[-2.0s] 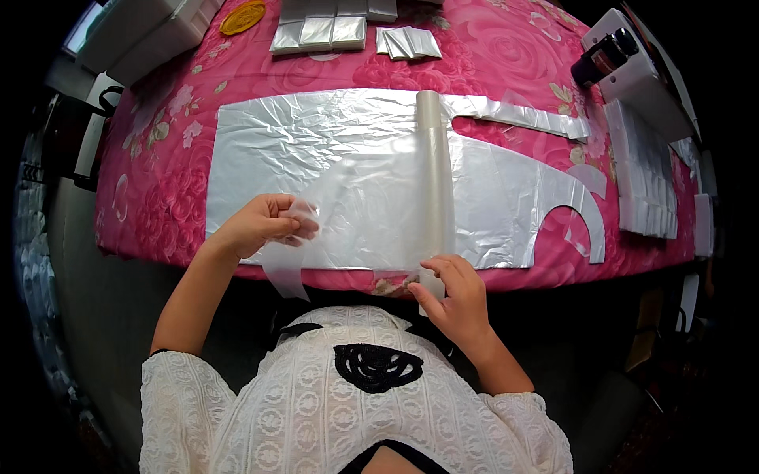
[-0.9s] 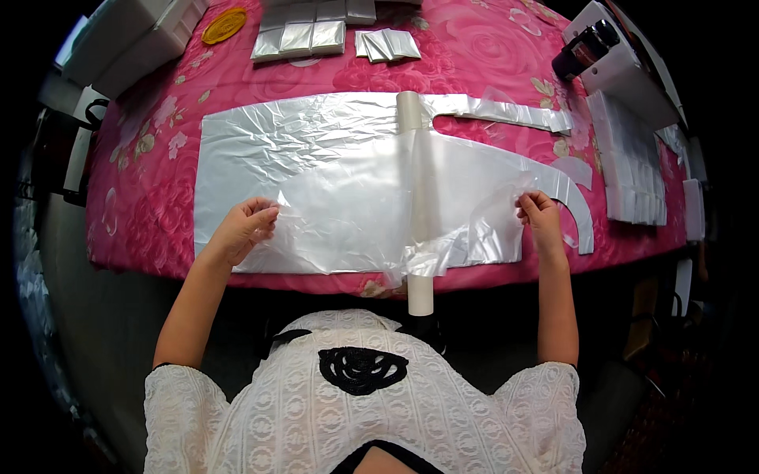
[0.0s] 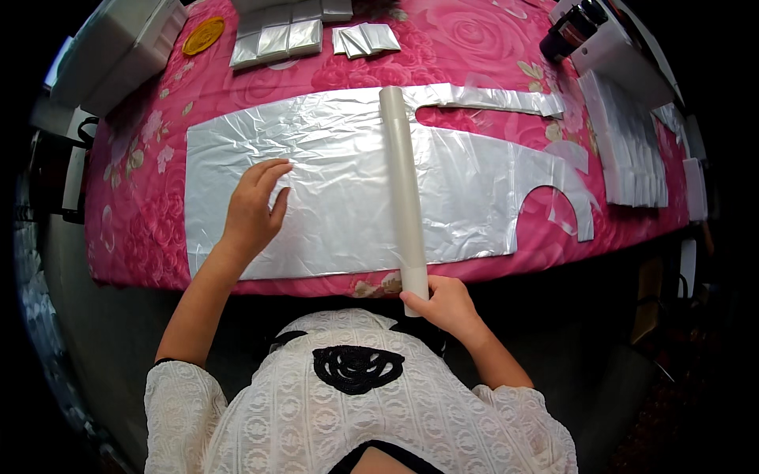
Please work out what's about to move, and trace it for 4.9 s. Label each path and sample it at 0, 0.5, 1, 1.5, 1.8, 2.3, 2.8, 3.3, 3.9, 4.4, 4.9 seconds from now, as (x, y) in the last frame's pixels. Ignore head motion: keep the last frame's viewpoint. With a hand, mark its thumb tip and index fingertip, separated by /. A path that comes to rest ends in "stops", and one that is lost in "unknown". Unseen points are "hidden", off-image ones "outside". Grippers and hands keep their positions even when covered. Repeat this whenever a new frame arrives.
white plastic tube: (406, 196) (400, 196) (398, 187) (398, 187) (398, 187) (398, 187) (365, 199) (252, 214) (214, 223) (247, 195) (291, 194)
translucent plastic apron: (326, 196) (322, 188) (320, 186) (321, 184) (305, 194) (286, 161) (290, 191) (239, 200) (209, 203) (238, 163) (288, 171)
left hand: (283, 191)/(289, 166) (385, 221)/(382, 180) (382, 223)/(379, 182) (385, 223)/(382, 182) (393, 221)/(391, 181) (390, 217)/(385, 175) (272, 245)/(270, 213) (216, 311)/(210, 291) (239, 314)/(246, 298) (263, 302)/(278, 296) (297, 296)/(303, 291)
right hand: (404, 296)/(416, 293) (403, 282)/(427, 278) (427, 78)/(415, 81) (562, 61)/(557, 51) (255, 132)/(256, 101) (265, 218)/(243, 186) (340, 244)/(325, 216) (265, 243)/(245, 218) (191, 218)/(213, 168) (214, 183)/(224, 164) (256, 201)/(270, 173)

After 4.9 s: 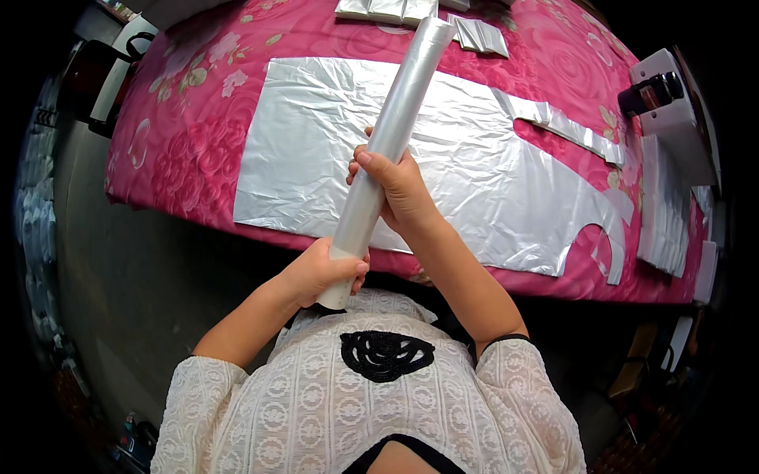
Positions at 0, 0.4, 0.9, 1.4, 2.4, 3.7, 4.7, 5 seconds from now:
white plastic tube: (384, 160) (376, 192) (370, 223) (354, 239) (409, 187) (411, 108) stops
translucent plastic apron: (394, 136) (395, 169) (397, 195) (449, 161) (443, 160) (425, 189) (427, 197) (429, 163)
left hand: (367, 266)/(366, 262) (348, 238)/(348, 258) (338, 272)/(342, 278) (292, 308)/(300, 303) (405, 280)/(422, 225) (409, 275)/(433, 254) (410, 229)/(417, 194) (416, 203)/(414, 156)
right hand: (360, 154)/(367, 131) (379, 150)/(390, 142) (450, 126)/(447, 134) (516, 107)/(514, 111) (488, 94)/(499, 84) (438, 118)/(419, 94) (444, 210)/(438, 200) (440, 183)/(444, 197)

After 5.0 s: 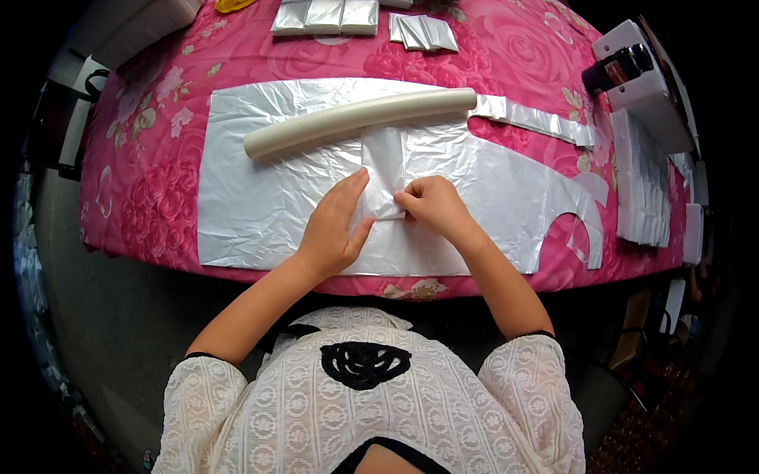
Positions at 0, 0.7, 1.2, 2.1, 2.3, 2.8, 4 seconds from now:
translucent plastic apron: (383, 178) (385, 174) (390, 206) (384, 195) (380, 199) (387, 196) hidden
left hand: (373, 223)/(365, 174) (371, 234)/(378, 213) (372, 261)/(378, 243) (370, 216)/(346, 176) (367, 221)/(339, 179) (397, 229)/(395, 180) (309, 290)/(322, 290)
right hand: (398, 196)/(404, 208) (398, 211)/(387, 178) (404, 230)/(393, 219) (396, 199)/(404, 211) (391, 200)/(403, 211) (394, 197)/(407, 214) (295, 284)/(291, 244)

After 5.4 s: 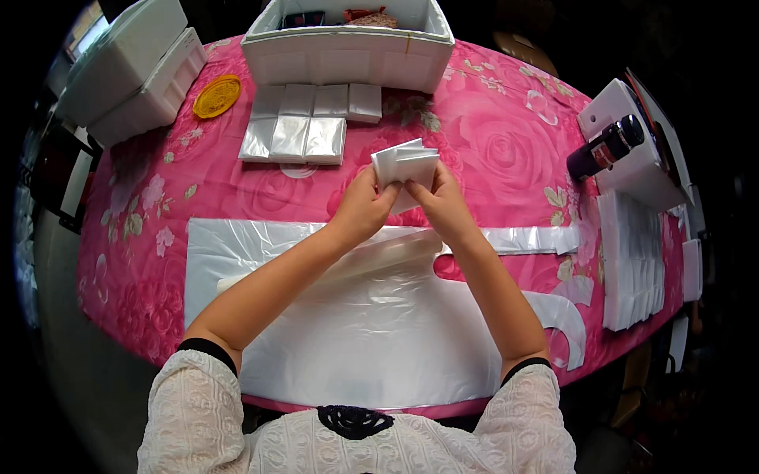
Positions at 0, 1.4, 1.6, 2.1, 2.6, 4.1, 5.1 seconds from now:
white plastic tube: (350, 263) (350, 263) (350, 263) (350, 263) (350, 263) (478, 354) (362, 326)
small stack of folded plastic aprons: (404, 169) (379, 145) (375, 144) (370, 135) (363, 135) stops
left hand: (395, 183)/(393, 170) (379, 353)/(370, 317) (379, 353)/(370, 318) (382, 354)/(375, 319) (380, 360)/(386, 334) (325, 352)/(318, 315) (232, 318)/(209, 284)
right hand: (405, 183)/(410, 158) (380, 155)/(383, 158) (368, 171)/(392, 144) (360, 164)/(404, 123) (352, 233)/(366, 190) (468, 372)/(500, 330) (359, 356)/(374, 301)

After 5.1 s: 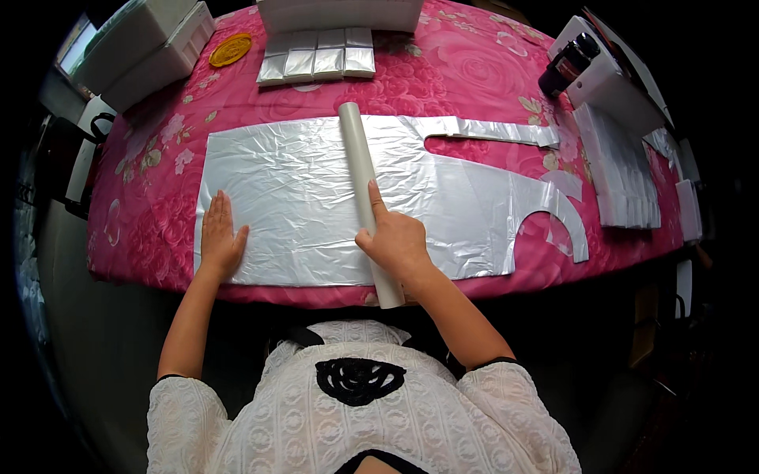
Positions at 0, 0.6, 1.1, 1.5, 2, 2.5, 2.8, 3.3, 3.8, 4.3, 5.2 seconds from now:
white plastic tube: (369, 201) (561, 220) (444, 221) (398, 225) (389, 222) (397, 229) (401, 230) (402, 230) (410, 230) (407, 232) (416, 232)
translucent plastic apron: (350, 201) (350, 201) (350, 201) (350, 201) (350, 201) (350, 201) (350, 201) (428, 220) (425, 212) (339, 216) (336, 208)
right hand: (367, 236)/(378, 184) (552, 227)/(575, 202) (445, 256)/(459, 203) (405, 261)/(412, 207) (390, 270)/(405, 219) (449, 228)/(453, 199) (559, 215)/(564, 203) (569, 219)/(573, 219) (397, 278)/(406, 257) (404, 320)/(419, 317) (415, 305)/(429, 310)

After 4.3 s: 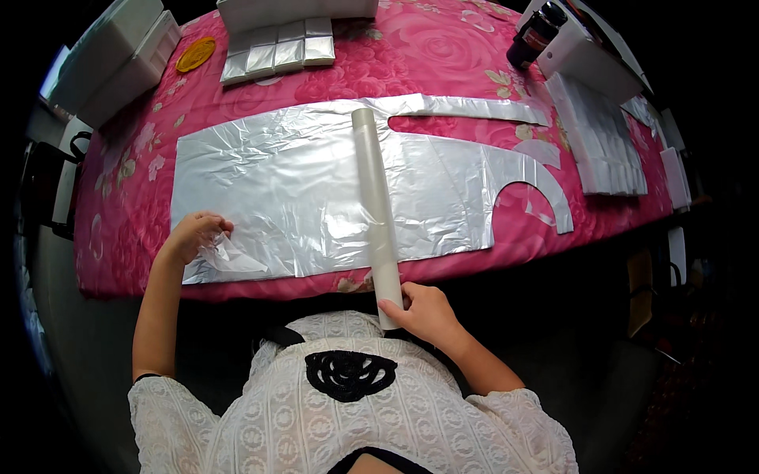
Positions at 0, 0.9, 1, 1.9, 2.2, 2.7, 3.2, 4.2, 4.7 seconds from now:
white plastic tube: (377, 213) (384, 212) (382, 207) (382, 207) (382, 207) (383, 213) (305, 217) (189, 232) (232, 210)
translucent plastic apron: (314, 207) (306, 197) (304, 196) (298, 190) (295, 187) (287, 194) (243, 208) (184, 198) (223, 176)
left hand: (219, 220)/(224, 225) (368, 227)/(363, 184) (367, 227)/(362, 185) (367, 227)/(361, 186) (380, 238)/(369, 191) (360, 275)/(361, 241) (235, 268)/(233, 245) (210, 337)/(225, 309) (264, 312)/(270, 288)
right hand: (383, 304)/(399, 301) (391, 288)/(409, 293) (387, 243)/(404, 249) (425, 16)/(413, 3) (204, 212)/(213, 170) (361, 214)/(349, 179) (272, 298)/(255, 275) (163, 226)/(185, 192) (204, 210)/(216, 191)

